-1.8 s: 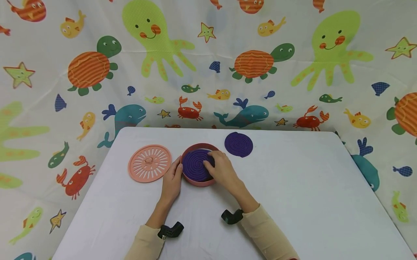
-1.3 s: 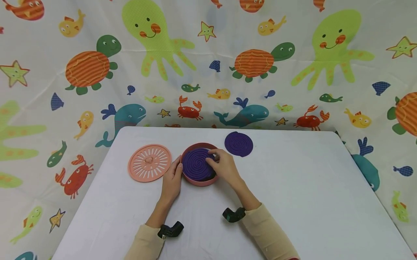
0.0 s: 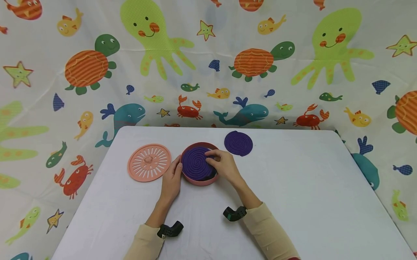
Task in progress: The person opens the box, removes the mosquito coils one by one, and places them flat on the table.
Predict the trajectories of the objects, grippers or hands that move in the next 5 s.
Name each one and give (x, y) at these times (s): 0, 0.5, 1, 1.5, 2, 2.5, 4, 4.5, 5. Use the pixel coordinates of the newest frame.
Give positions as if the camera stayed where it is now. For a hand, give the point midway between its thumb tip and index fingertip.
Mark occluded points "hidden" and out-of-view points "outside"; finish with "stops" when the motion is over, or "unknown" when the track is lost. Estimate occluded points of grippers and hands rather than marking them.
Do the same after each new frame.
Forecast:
purple spiral mosquito coil: (198, 163) (199, 162) (204, 156) (212, 151) (222, 146) (230, 143) (252, 137) (257, 137) (258, 139)
right hand: (202, 159) (204, 157) (210, 152) (219, 147) (229, 142) (237, 140) (260, 136) (265, 136) (266, 138)

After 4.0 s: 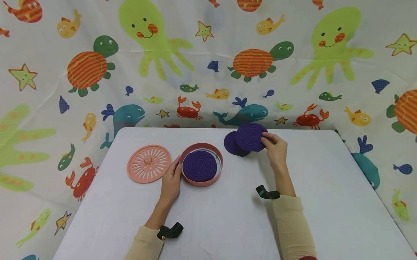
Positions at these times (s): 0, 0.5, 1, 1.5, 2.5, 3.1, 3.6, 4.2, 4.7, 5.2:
purple spiral mosquito coil: (251, 137) (257, 137) (258, 139) (264, 139) (268, 141) stops
right hand: (260, 136) (264, 136) (266, 138) (271, 139) (275, 141) (275, 143) (278, 144) stops

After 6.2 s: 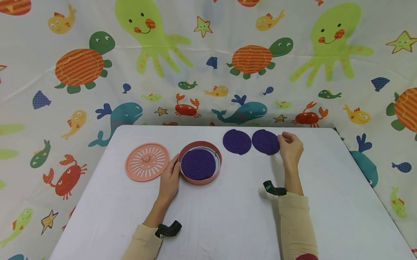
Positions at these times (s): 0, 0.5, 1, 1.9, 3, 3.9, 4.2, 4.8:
right hand: (279, 134) (277, 130) (274, 129) (267, 128) (252, 129) (239, 132) (234, 134) (225, 138)

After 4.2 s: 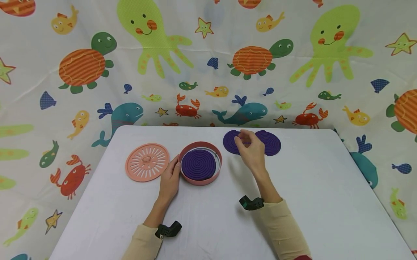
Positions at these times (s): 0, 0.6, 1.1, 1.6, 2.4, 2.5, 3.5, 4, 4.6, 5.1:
right hand: (234, 134) (226, 138) (218, 142) (211, 147) (204, 152) (204, 152) (200, 156) (199, 158) stops

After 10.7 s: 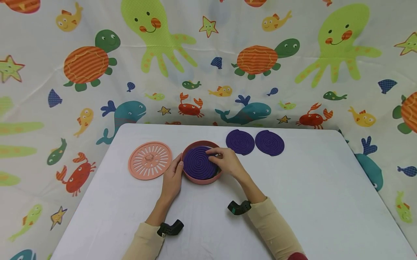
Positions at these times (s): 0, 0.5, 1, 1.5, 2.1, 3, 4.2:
purple spiral mosquito coil: (200, 162) (200, 163) (201, 161) (204, 157) (211, 152) (220, 146) (235, 138)
right hand: (204, 156) (204, 157) (206, 155) (211, 151) (218, 147) (227, 141) (244, 135)

